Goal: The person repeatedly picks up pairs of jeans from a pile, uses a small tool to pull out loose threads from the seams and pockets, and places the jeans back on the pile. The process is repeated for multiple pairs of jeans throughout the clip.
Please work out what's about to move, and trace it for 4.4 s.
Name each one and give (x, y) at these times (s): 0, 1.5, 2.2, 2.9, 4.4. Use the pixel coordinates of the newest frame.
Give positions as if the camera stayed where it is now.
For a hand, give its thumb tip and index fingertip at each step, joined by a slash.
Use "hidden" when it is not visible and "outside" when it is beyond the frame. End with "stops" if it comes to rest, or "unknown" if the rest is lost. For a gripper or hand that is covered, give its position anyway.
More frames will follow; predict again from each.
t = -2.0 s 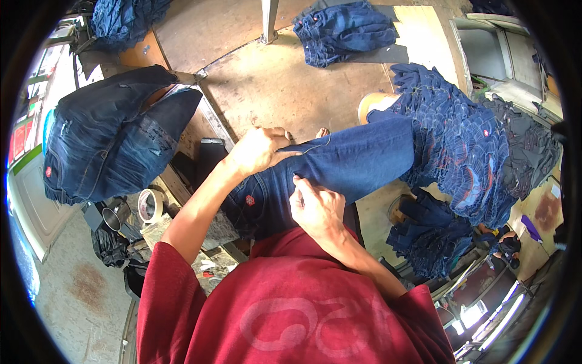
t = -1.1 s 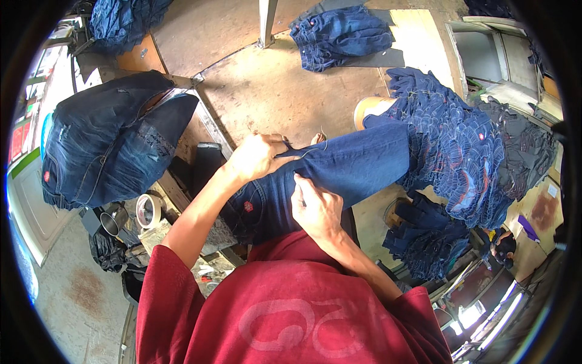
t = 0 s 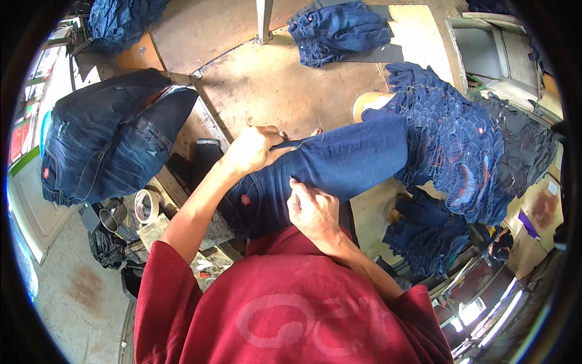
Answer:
dark blue jeans: (307, 169) (309, 169) (311, 166) (321, 172) (322, 159)
small metal blade tool: (292, 179) (298, 180) (301, 174) (349, 210) (369, 138)
left hand: (291, 151)/(281, 144) (292, 150)/(279, 143) (292, 148)/(275, 146) (379, 121)/(350, 123) (362, 93)/(346, 101)
right hand: (296, 194)/(294, 183) (300, 192)/(299, 179) (303, 189)/(303, 176) (349, 216)/(350, 206) (373, 148)/(375, 147)

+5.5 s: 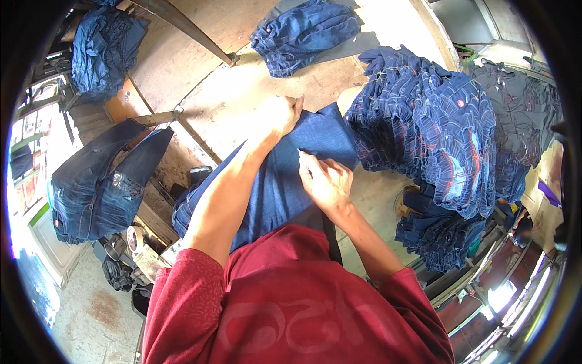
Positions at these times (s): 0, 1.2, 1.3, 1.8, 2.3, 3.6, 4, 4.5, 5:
left hand: (302, 98)/(291, 111) (303, 97)/(293, 110) (303, 97)/(293, 110) (303, 97)/(291, 110) (303, 98)/(291, 109) (288, 183)/(284, 179) (285, 184)/(281, 181) (280, 183)/(276, 182) (319, 190)/(319, 182)
right hand: (305, 159)/(304, 155) (311, 163)/(311, 163) (310, 161)/(309, 159) (313, 162)/(313, 162) (315, 165)/(315, 164) (316, 171)/(320, 169) (330, 166)/(333, 166) (322, 165)/(320, 166) (337, 169)/(346, 174)

